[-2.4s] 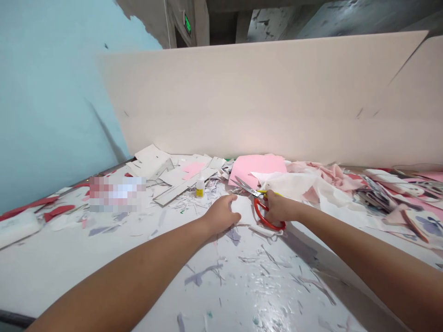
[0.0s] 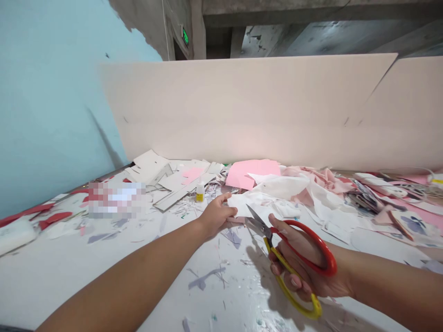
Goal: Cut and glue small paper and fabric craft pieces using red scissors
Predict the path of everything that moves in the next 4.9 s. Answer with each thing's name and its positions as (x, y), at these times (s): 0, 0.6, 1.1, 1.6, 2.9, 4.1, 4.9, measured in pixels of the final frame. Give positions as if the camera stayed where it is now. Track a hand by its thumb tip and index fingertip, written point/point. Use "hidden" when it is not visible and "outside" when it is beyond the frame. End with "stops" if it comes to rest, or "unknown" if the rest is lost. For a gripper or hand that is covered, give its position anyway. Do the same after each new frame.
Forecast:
red and yellow scissors: (285, 249) (283, 249) (281, 250) (277, 249) (268, 234) (261, 234) (258, 221)
right hand: (273, 215)/(276, 257) (269, 217)/(275, 255) (266, 224)/(273, 256) (266, 222)/(271, 255) (259, 206)/(256, 240) (253, 210)/(257, 235) (252, 194)/(250, 224)

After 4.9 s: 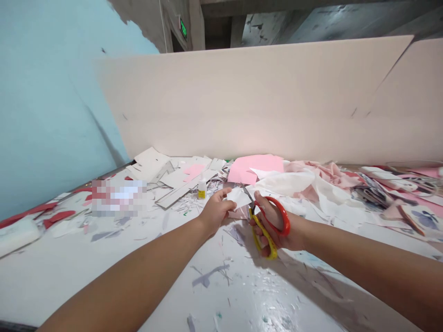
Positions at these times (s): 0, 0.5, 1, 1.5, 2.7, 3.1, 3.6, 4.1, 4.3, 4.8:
red and yellow scissors: (262, 218) (262, 221) (270, 211) (282, 202) (278, 207) (275, 207) (279, 206) (282, 207) (279, 207) (285, 203)
small white fabric piece: (239, 197) (239, 197) (243, 199) (253, 208) (251, 220) (252, 223) (236, 201) (236, 204) (235, 205) (242, 209)
left hand: (236, 205)/(233, 190) (237, 205)/(232, 189) (244, 212)/(233, 185) (247, 207)/(241, 198) (247, 212)/(240, 199) (242, 211)/(238, 203) (224, 196)/(218, 188) (225, 202)/(219, 193) (226, 204)/(220, 195) (228, 205)/(228, 191)
right hand: (255, 190)/(254, 221) (250, 198)/(257, 222) (261, 193)/(264, 216) (263, 218)/(274, 209) (262, 213)/(270, 215) (260, 220)/(267, 218) (265, 219)/(273, 217) (268, 218)/(274, 215) (268, 219)/(270, 215) (263, 210)/(272, 209)

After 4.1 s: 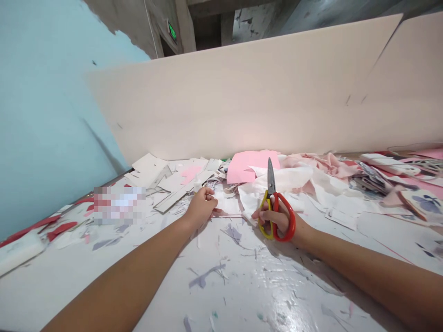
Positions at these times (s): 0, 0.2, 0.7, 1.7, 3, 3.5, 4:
red and yellow scissors: (274, 203) (272, 203) (276, 199) (275, 208) hidden (266, 228) hidden
small white fabric piece: (230, 204) (230, 204) (234, 208) (245, 224) (216, 178) stops
left hand: (220, 202)/(214, 193) (221, 204)/(215, 195) (221, 205)/(221, 192) (237, 211)/(231, 201) (218, 184)/(208, 173) (222, 185)/(201, 171) (224, 186)/(204, 171)
right hand: (262, 215)/(267, 211) (261, 216)/(264, 212) (255, 208)/(264, 206) (253, 219)/(263, 216) unknown

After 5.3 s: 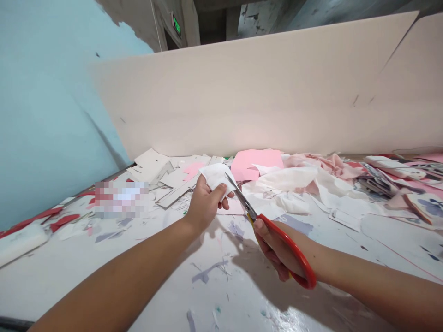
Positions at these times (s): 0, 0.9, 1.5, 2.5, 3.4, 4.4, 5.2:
small white fabric piece: (218, 177) (224, 181) (223, 180) (228, 186) (232, 191) (230, 193) (234, 198)
left hand: (225, 183)/(220, 179) (232, 190)/(225, 181) (231, 189)/(225, 182) (238, 198)/(231, 187) (230, 186)/(228, 200) (227, 185)/(229, 199) (233, 188)/(228, 208)
right hand: (252, 219)/(267, 246) (262, 216)/(253, 240) (256, 214)/(270, 244) (262, 216)/(258, 241) (259, 215)/(264, 243) (265, 219)/(253, 242) (263, 216)/(262, 246)

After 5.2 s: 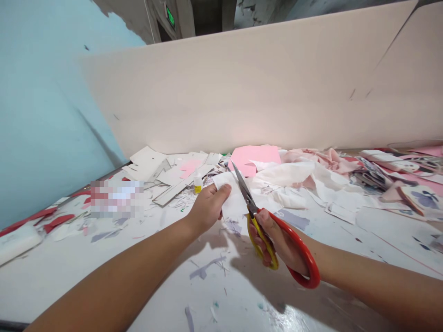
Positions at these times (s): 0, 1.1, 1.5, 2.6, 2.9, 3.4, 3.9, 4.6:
red and yellow scissors: (267, 227) (268, 228) (266, 227) (269, 220) (274, 208) (262, 185) (246, 187) (272, 178)
small white fabric piece: (231, 195) (230, 195) (229, 195) (235, 199) (245, 210) (235, 197) (230, 197) (231, 201)
left hand: (230, 184)/(225, 205) (229, 184)/(225, 204) (229, 184)/(224, 203) (232, 188)/(227, 207) (242, 197)/(234, 211) (222, 191)/(219, 194) (221, 202)/(220, 201) (260, 246)/(270, 231)
right hand: (260, 211)/(259, 241) (259, 213)/(260, 244) (256, 214)/(262, 246) (255, 208)/(263, 234) (250, 223)/(264, 218) (249, 197)/(257, 194) (247, 202)/(248, 195) (277, 191)/(277, 186)

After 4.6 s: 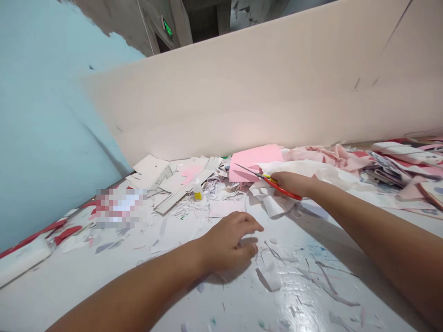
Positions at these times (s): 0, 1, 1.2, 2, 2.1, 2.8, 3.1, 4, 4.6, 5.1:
red and yellow scissors: (272, 182) (249, 192) (246, 193) (240, 197) (240, 196) (254, 182) (257, 177) (262, 178) (271, 230) (263, 227)
small white fabric piece: (227, 208) (229, 204) (229, 207) (225, 209) (225, 208) (237, 205) (236, 200) (225, 206) (212, 180) (225, 167)
left hand: (258, 257)/(270, 240) (221, 206)/(217, 197) (217, 210)/(216, 202) (210, 210)/(214, 205) (211, 209)/(213, 204) (229, 204)/(225, 201) (227, 203)/(225, 200) (220, 197)/(217, 201) (205, 179)/(204, 179) (211, 170)/(207, 171)
right hand: (277, 195)/(277, 189) (246, 208)/(248, 200) (241, 204)/(244, 198) (239, 205)/(243, 201) (240, 205)/(244, 201) (247, 202)/(251, 191) (250, 193)/(254, 187) (246, 180)/(254, 189) (255, 210)/(250, 245) (249, 204)/(244, 235)

